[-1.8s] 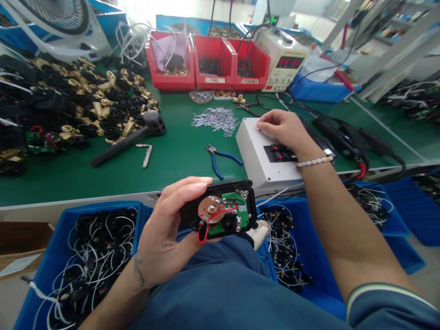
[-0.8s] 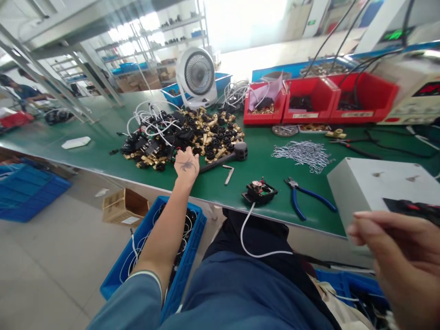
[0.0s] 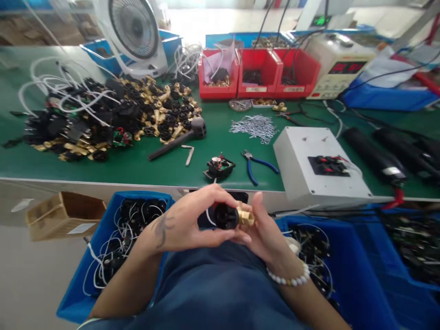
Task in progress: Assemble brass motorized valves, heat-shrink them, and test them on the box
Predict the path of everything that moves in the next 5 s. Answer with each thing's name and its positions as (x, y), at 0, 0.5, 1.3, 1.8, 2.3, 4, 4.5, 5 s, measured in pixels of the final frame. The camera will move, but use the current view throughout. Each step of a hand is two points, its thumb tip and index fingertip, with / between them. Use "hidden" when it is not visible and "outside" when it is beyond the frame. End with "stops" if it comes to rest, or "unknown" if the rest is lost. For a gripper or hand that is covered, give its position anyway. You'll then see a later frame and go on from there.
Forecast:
black valve actuator with circuit board and white cable: (219, 168) (219, 168) (219, 168) (222, 166) (238, 175) (236, 173) (261, 186) (257, 189)
brass valve body with black collar: (235, 216) (245, 220) (250, 212) (243, 202) (245, 204) (247, 202) (272, 223) (268, 220)
left hand: (233, 232)/(238, 210) (247, 238)/(249, 202) (232, 174)/(217, 154) (224, 169)/(218, 158) (229, 175)/(233, 167) (248, 214)/(233, 164) (270, 231)/(261, 176) (269, 228)/(258, 183)
right hand: (254, 191)/(227, 220) (262, 224)/(239, 197) (247, 226)/(247, 199) (252, 208)/(241, 196) (251, 208)/(242, 193) (253, 199)/(246, 189) (306, 165)/(260, 165) (292, 166)/(260, 172)

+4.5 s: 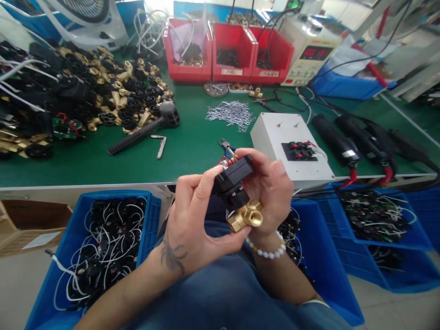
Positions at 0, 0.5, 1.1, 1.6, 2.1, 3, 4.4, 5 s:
black valve actuator with circuit board and white cable: (234, 175) (227, 179) (197, 162) (197, 161) (195, 162) (185, 162) (181, 169) (168, 156)
brass valve body with black collar: (245, 214) (242, 211) (213, 179) (214, 181) (213, 181) (210, 185) (211, 194) (192, 172)
small steel cotter pin: hidden hidden hidden hidden hidden (211, 152) (198, 177) hidden
left hand: (245, 221)/(232, 164) (244, 218)/(229, 173) (214, 185)/(196, 157) (214, 187)/(198, 158) (214, 187)/(199, 158) (211, 189)/(190, 153) (215, 198)/(196, 156) (194, 177)/(176, 149)
right hand: (277, 149)/(233, 152) (264, 152)/(234, 161) (243, 115)/(245, 115) unknown

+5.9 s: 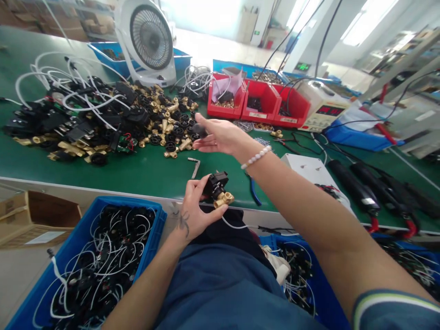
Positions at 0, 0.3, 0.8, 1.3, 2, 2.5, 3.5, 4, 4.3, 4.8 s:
black valve actuator with circuit board and white cable: (216, 184) (219, 183) (229, 187) (231, 186) (229, 186) (231, 186) (229, 194) (231, 186) stops
brass valve body with black collar: (223, 199) (227, 198) (237, 203) (237, 202) (236, 201) (238, 202) (239, 206) (239, 202) stops
small steel cotter pin: hidden (223, 190) (235, 191) (235, 190) (232, 189) (235, 190) (235, 189) (236, 189) (236, 191) (233, 188)
dark gray rubber mallet: (198, 132) (264, 125) (328, 156) (353, 144) (268, 179) (345, 150) (241, 170) (300, 153) (263, 182) (310, 155)
left hand: (225, 205)/(212, 175) (229, 205)/(216, 176) (238, 208)/(229, 177) (238, 208)/(229, 178) (237, 207)/(228, 177) (238, 208)/(229, 178) (240, 210)/(233, 180) (240, 205)/(227, 178) (238, 207)/(224, 190) (236, 206)/(224, 189)
right hand: (192, 120)/(194, 132) (261, 165)/(258, 152) (326, 179)/(310, 191) (324, 179)/(315, 189) (271, 197)/(287, 204) (310, 181)/(312, 192) (239, 192)/(240, 194) (287, 172)/(280, 180) (271, 189)/(280, 207) (304, 165)/(295, 190)

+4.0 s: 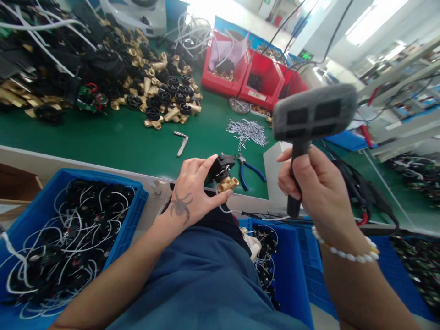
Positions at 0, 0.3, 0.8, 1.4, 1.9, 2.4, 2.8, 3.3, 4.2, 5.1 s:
dark gray rubber mallet: (307, 133) (257, 164) (318, 136) (249, 165) (315, 128) (262, 151) (246, 162) (337, 122) (248, 167) (243, 149)
left hand: (228, 188)/(218, 157) (225, 189)/(213, 170) (224, 189)/(213, 169) (225, 188)/(219, 153) (225, 189)/(221, 153) (225, 189)/(221, 154) (224, 189)/(221, 154) (225, 191)/(221, 155) (226, 190)/(221, 154) (230, 195)/(226, 159)
right hand: (290, 153)/(277, 163) (267, 171)/(269, 193) (312, 146)/(290, 175) (256, 174)/(274, 194) (298, 140)/(290, 172) (272, 155)/(280, 180) (248, 174)/(272, 190) (309, 139)/(293, 169) (251, 176)/(270, 192) (226, 170)/(231, 175)

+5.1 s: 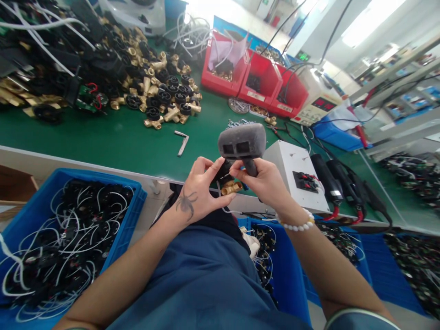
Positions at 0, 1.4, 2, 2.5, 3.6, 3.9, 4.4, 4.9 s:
dark gray rubber mallet: (244, 149) (281, 147) (250, 167) (295, 144) (288, 155) (259, 166) (350, 126) (252, 167)
left hand: (231, 194)/(227, 159) (229, 192)/(229, 155) (231, 193)/(231, 157) (231, 194)/(232, 159) (231, 194)/(226, 178) (231, 192)/(224, 178) (231, 194)/(228, 157) (230, 194)/(230, 157)
right hand: (228, 170)/(232, 175) (267, 160)/(284, 179) (252, 177)/(275, 189) (255, 168)/(264, 176) (281, 163)/(285, 183) (255, 176)/(278, 190) (314, 138)/(302, 165) (254, 171)/(281, 184)

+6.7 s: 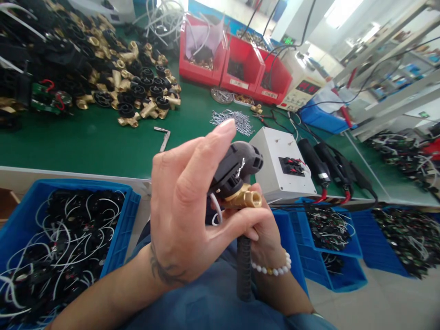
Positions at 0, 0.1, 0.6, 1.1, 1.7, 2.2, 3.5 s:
black valve actuator with circuit board and white cable: (225, 170) (229, 167) (239, 157) (213, 167) (209, 173) (206, 176) (210, 165)
brass valve body with black collar: (243, 197) (246, 196) (247, 198) (221, 183) (220, 185) (218, 183) (218, 182)
small steel cotter pin: (240, 170) (245, 168) (243, 180) (218, 168) (216, 172) hidden (214, 170)
dark gray rubber mallet: (247, 179) (258, 169) (304, 175) (253, 143) (226, 144) (228, 156) (331, 118)
left hand: (270, 211)/(251, 116) (266, 215)/(242, 125) (253, 215)/(241, 166) (220, 190)/(210, 168) (217, 192)/(210, 170) (216, 190)/(213, 171) (215, 190)/(210, 174)
right hand: (249, 177)/(221, 189) (252, 181)/(230, 185) (246, 199)/(251, 164) (225, 161)/(228, 159) (216, 167)/(219, 166) (224, 169)/(230, 170) (274, 141)/(275, 166)

